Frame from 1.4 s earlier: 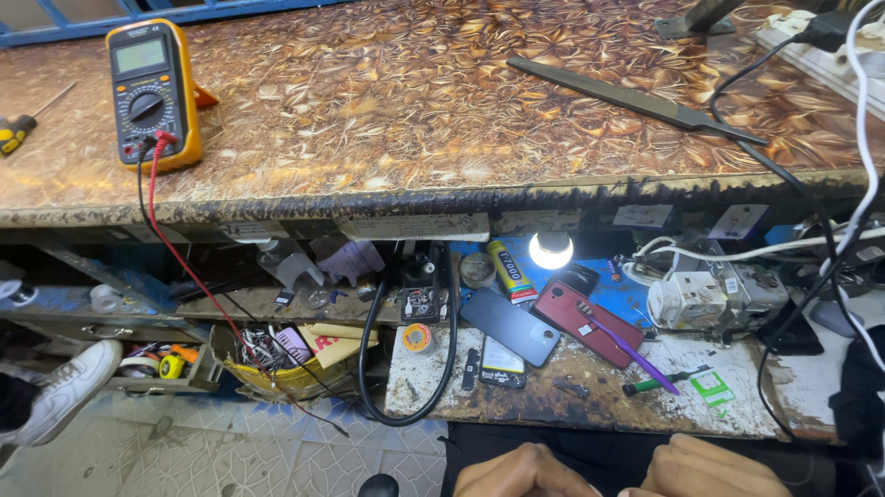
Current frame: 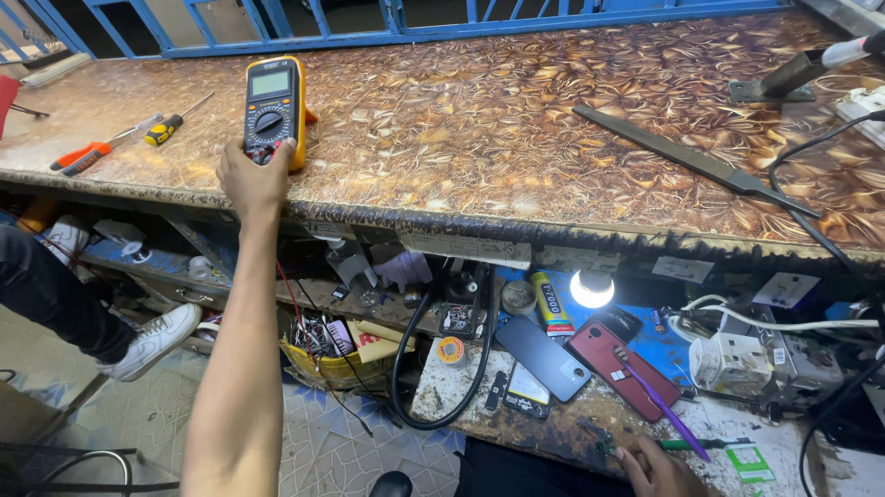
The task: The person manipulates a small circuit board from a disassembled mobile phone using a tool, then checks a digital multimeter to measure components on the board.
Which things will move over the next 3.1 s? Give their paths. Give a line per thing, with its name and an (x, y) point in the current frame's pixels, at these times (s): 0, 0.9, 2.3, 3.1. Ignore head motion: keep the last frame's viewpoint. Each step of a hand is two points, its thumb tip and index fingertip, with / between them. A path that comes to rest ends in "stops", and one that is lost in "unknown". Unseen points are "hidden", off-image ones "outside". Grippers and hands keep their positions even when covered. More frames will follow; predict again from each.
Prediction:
orange digital multimeter with test leads: (274, 113) (448, 135) (511, 126) (541, 133)
left hand: (288, 143)/(246, 141) (486, 179)/(411, 159) (481, 115)/(475, 104) (501, 114)/(504, 122)
right hand: (620, 451)/(628, 464) (619, 449)/(624, 460) (617, 453)/(624, 462) (677, 482)/(648, 460)

